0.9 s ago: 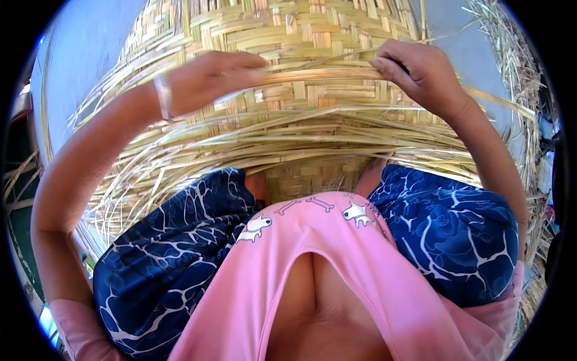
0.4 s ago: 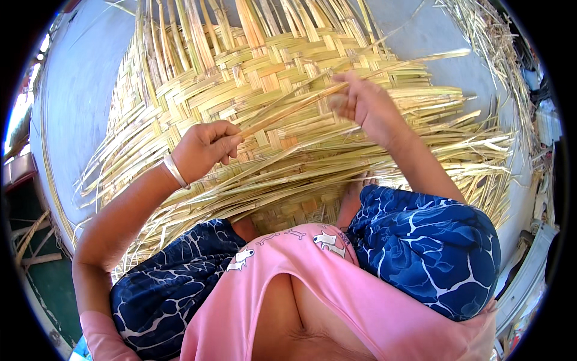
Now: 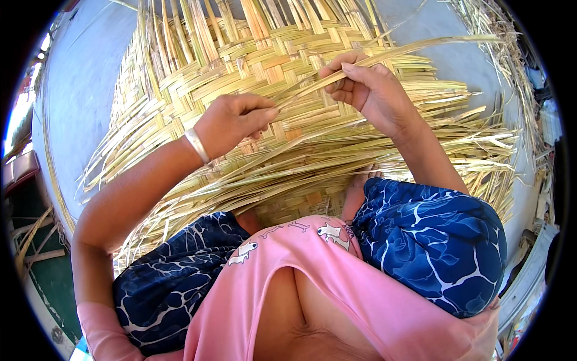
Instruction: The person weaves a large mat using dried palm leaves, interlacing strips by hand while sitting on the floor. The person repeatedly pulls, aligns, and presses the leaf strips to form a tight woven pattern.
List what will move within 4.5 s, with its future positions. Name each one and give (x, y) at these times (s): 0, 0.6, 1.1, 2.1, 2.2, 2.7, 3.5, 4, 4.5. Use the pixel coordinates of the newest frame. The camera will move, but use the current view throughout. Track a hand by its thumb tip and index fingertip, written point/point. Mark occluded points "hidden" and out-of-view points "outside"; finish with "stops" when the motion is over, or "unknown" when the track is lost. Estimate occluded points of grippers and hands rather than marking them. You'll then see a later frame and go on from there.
wide dried palm leaf strip: (302, 93) (311, 82) (318, 102) (323, 96) (324, 91) (341, 76) (241, 54) (125, 61) (131, 55)
thin greenish palm leaf strip: (302, 84) hidden hidden hidden hidden hidden (260, 111) stops
left hand: (272, 114)/(270, 113) (289, 84)/(281, 97) (311, 91)/(313, 114) (307, 110)/(286, 104) (298, 111)/(273, 105) (236, 126)/(216, 125) (159, 111)/(158, 112) (133, 83)/(134, 85) (143, 74)/(148, 74)
right hand: (349, 64)/(336, 65) (354, 67)/(340, 63) (339, 87)/(325, 88) (340, 86)/(330, 93) (351, 75)/(339, 79) (406, 55)/(398, 50) (410, 38)/(396, 37) (297, 40)/(306, 51) (195, 18)/(203, 19)

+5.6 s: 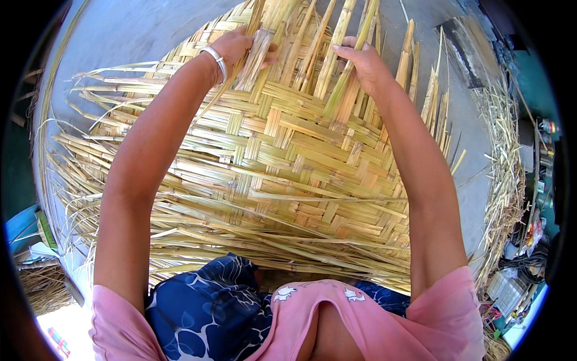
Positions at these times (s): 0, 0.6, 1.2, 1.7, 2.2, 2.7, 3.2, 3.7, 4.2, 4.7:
wide dried palm leaf strip: (257, 14) (353, 3) (355, 86) (352, 96) (351, 96) (348, 101) (348, 108) (343, 105) (358, 108) (367, 110)
left hand: (257, 37)/(263, 35) (270, 51)/(284, 42) (215, 50)/(209, 50) (223, 56)/(224, 44) (225, 51)/(223, 52) (231, 65)/(234, 62) (237, 62)/(236, 56) (232, 76)/(230, 65) (235, 79)/(225, 72) (304, 82)/(311, 70)
right hand: (333, 47)/(335, 44) (365, 3)/(361, 3) (378, 90)/(369, 87) (379, 106)/(367, 101) (376, 101)/(366, 97) (377, 108)/(374, 105) (376, 115)/(376, 113) (380, 114)/(374, 110) (380, 112)/(378, 108) (406, 120)/(396, 114)

